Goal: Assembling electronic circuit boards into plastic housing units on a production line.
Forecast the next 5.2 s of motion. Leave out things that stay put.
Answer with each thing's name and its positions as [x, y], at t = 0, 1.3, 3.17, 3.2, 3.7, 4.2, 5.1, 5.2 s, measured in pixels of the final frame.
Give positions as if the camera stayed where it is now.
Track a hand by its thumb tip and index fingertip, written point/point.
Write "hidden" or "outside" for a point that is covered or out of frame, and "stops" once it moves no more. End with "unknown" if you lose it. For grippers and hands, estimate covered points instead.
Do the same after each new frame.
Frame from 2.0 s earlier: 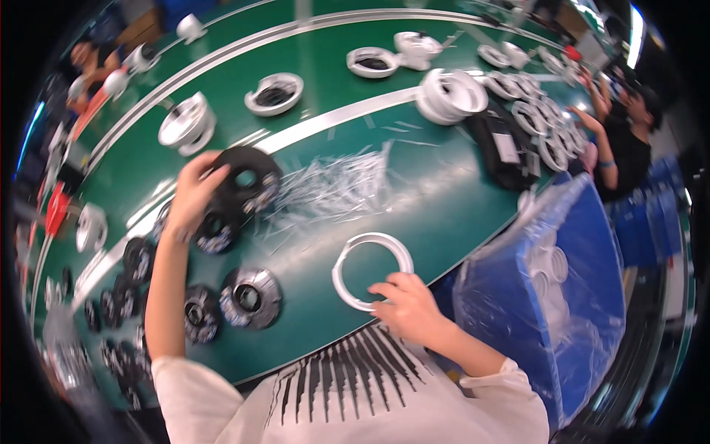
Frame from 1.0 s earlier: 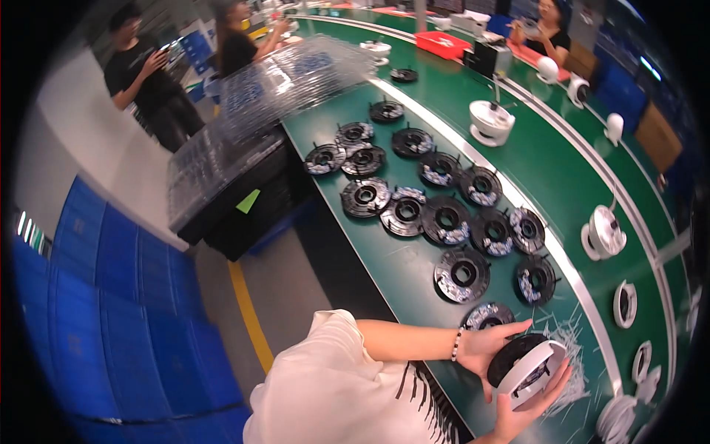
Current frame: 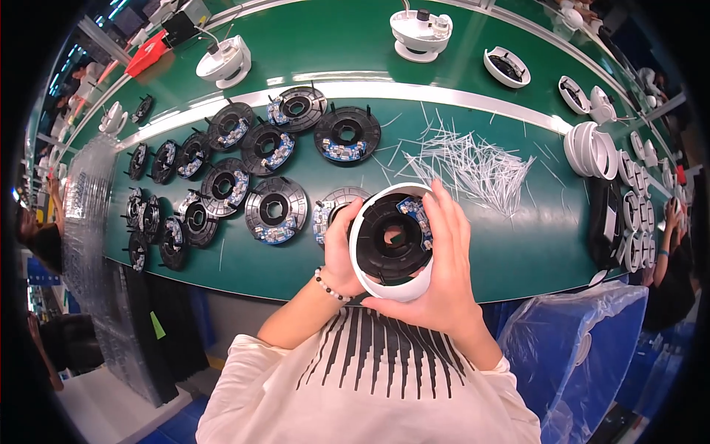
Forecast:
black disc with circuit board: [394, 235] [347, 254] [469, 306] [471, 304] [488, 299] [465, 262] [305, 27] [309, 34]
white plastic housing ring: [394, 242] [350, 253] [470, 300] [473, 297] [488, 294] [464, 252] [305, 25] [308, 34]
left hand: [352, 199]/[400, 195] [347, 247]/[354, 175] [425, 266]/[427, 326] [429, 264]/[431, 324] [448, 272]/[479, 267] [416, 231]/[438, 196] [272, 42]/[277, 49] [272, 46]/[276, 50]
right hand: [374, 297]/[434, 195] [336, 267]/[394, 182] [588, 277]/[524, 274] [589, 279]/[527, 275] [589, 251]/[541, 260] [559, 223]/[519, 183] [563, 225]/[562, 216] [577, 205]/[579, 198]

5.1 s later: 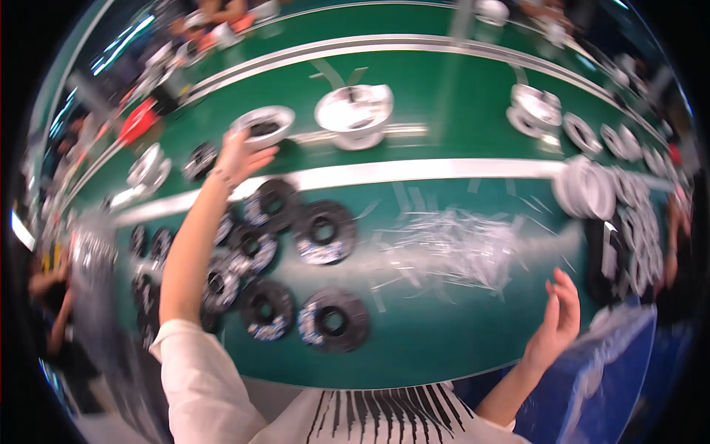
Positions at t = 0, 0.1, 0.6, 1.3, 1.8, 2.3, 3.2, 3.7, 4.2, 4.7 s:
black disc with circuit board: [263, 129] [273, 127] [293, 117] stops
white plastic housing ring: [263, 127] [273, 127] [294, 115] stops
black disc with circuit board: [201, 161] [201, 161] [216, 155] [237, 147] [197, 187] [263, 290] [349, 354] [348, 359] [346, 354] [339, 357]
white plastic housing ring: [595, 191] [595, 191] [589, 191] [488, 290] [446, 350] [478, 320] [343, 391] [339, 391] [330, 382] [324, 382]
left hand: [246, 126]/[253, 131] [249, 127]/[255, 129] [232, 115]/[219, 113] [236, 142]/[221, 138] [209, 174]/[203, 163] [264, 277]/[255, 256] [307, 313]/[364, 298] [312, 299]/[360, 294] [306, 293]/[371, 283] [316, 329]/[370, 284]
right hand: [553, 296]/[553, 288] [569, 269]/[571, 262] [589, 219]/[595, 209] [485, 331]/[498, 328] [442, 345]/[455, 341] [456, 334]/[501, 272] [355, 397]/[403, 303] [363, 397]/[384, 306] [350, 375]/[392, 294] [349, 372]/[390, 287]

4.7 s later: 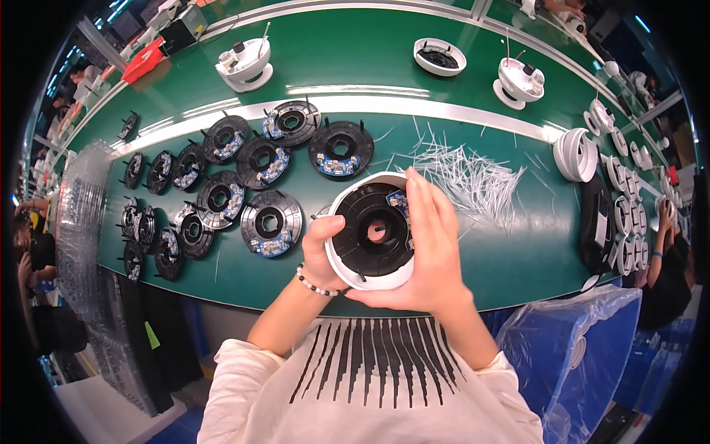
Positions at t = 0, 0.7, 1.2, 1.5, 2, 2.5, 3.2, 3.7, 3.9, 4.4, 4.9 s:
black disc with circuit board: [375, 230] [422, 197] [601, 122] [432, 59] [447, 54] stops
white plastic housing ring: [375, 232] [423, 197] [603, 123] [432, 59] [447, 53] stops
black disc with circuit board: [341, 149] [341, 149] [341, 149] [341, 149] [341, 149] [342, 154] [367, 123] [412, 205] [425, 226] [405, 238] [411, 243]
white plastic housing ring: [581, 155] [581, 155] [581, 155] [584, 156] [584, 154] [628, 173] [467, 280] [474, 240] [438, 230] [422, 244] [411, 246]
left hand: [336, 223]/[390, 189] [358, 142]/[410, 168] [378, 75]/[404, 92] [364, 54]/[372, 56] [382, 79]/[376, 61] [348, 139]/[358, 124] [343, 105]/[350, 95] [372, 200]/[371, 179] [389, 228]/[401, 197] [361, 202]/[405, 201] [343, 186]/[422, 195]
right hand: [360, 284]/[418, 179] [415, 238]/[425, 217] [516, 160]/[536, 141] [555, 144]/[568, 142] [576, 149]/[582, 157] [618, 181]/[618, 178] [435, 314]/[457, 277] [453, 281]/[509, 210] [409, 271]/[487, 197] [393, 293]/[486, 199] [389, 298]/[456, 191]

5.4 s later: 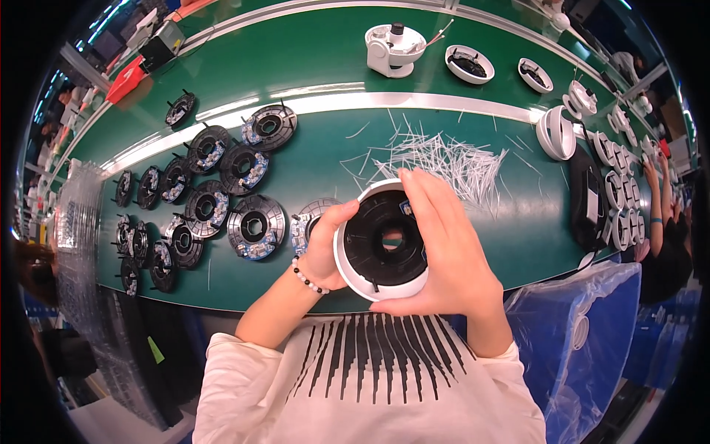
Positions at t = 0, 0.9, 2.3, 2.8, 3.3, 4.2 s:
black disc with circuit board: [388, 239] [376, 214] [391, 267] [378, 242] [375, 91] [427, 70]
white plastic housing ring: [386, 241] [376, 209] [391, 239] [378, 209] [371, 96] [428, 70]
black disc with circuit board: [181, 109] [181, 109] [181, 109] [181, 109] [181, 109] [287, 85]
white plastic housing ring: [559, 133] [559, 133] [559, 133] [559, 133] [564, 127] [461, 251]
left hand: [348, 200]/[398, 201] [322, 169]/[379, 168] [375, 258]/[365, 215] [350, 231]/[346, 198] [356, 95]/[369, 82] [290, 80]/[286, 72]
right hand: [387, 295]/[409, 174] [368, 274]/[388, 196] [425, 265]/[438, 222] [405, 257]/[411, 216] [531, 130]/[547, 122] [434, 273]/[446, 272]

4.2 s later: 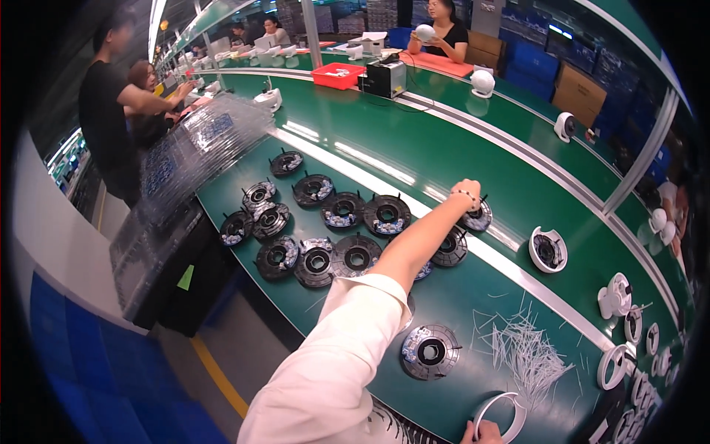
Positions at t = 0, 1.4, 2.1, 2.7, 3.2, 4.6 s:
black disc with circuit board: [474, 214] [514, 379] [508, 395] [507, 388] [495, 391] [511, 388]
white plastic housing ring: [499, 418] [537, 398] [520, 408] [510, 394] [499, 395] [507, 397]
left hand: [472, 205]/[472, 194] [476, 377]/[490, 348] [472, 340]/[500, 344] [476, 336]/[508, 353] [469, 349]/[500, 364] [481, 347]/[495, 366]
right hand: [471, 422]/[478, 426] [468, 409]/[550, 378] [448, 415]/[532, 381] [457, 410]/[532, 371] [455, 420]/[521, 365] [490, 414]/[517, 398]

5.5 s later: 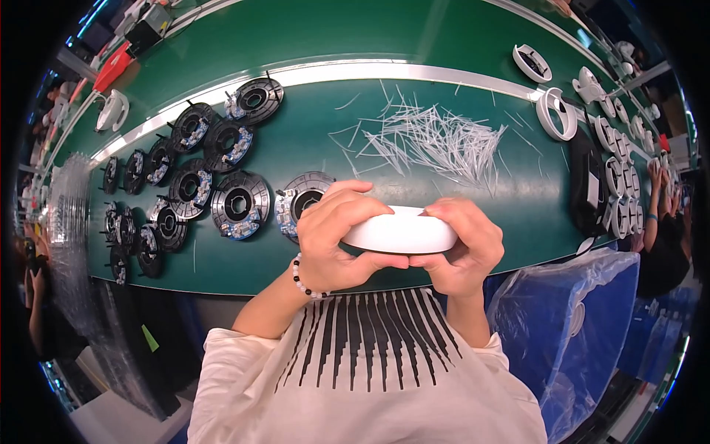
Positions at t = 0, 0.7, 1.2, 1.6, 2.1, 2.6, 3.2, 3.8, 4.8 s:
black disc with circuit board: hidden [384, 192] [395, 161] [509, 74] [380, 4] stops
white plastic housing ring: [399, 231] [390, 145] [404, 177] [508, 43] [380, 5] stops
black disc with circuit board: [255, 100] [255, 100] [255, 100] [255, 100] [255, 100] [254, 100] [257, 77] [364, 184] [354, 218]
white plastic housing ring: [557, 113] [557, 113] [557, 113] [557, 113] [558, 116] [570, 96] [461, 231] [396, 186] [377, 217]
left hand: [411, 264]/[386, 211] [314, 171]/[329, 149] [333, 163]/[366, 158] [381, 111]/[364, 82] [382, 51]/[383, 48] [258, 93]/[260, 71] [256, 89]/[262, 63] [379, 233]/[358, 169] [311, 178]/[364, 174]
right hand: [401, 255]/[431, 209] [413, 206]/[424, 166] [410, 205]/[411, 174] [462, 185]/[471, 155] [540, 112]/[546, 114] [567, 128]/[569, 125] [439, 262]/[469, 212] [377, 240]/[450, 148] [363, 295]/[438, 158]

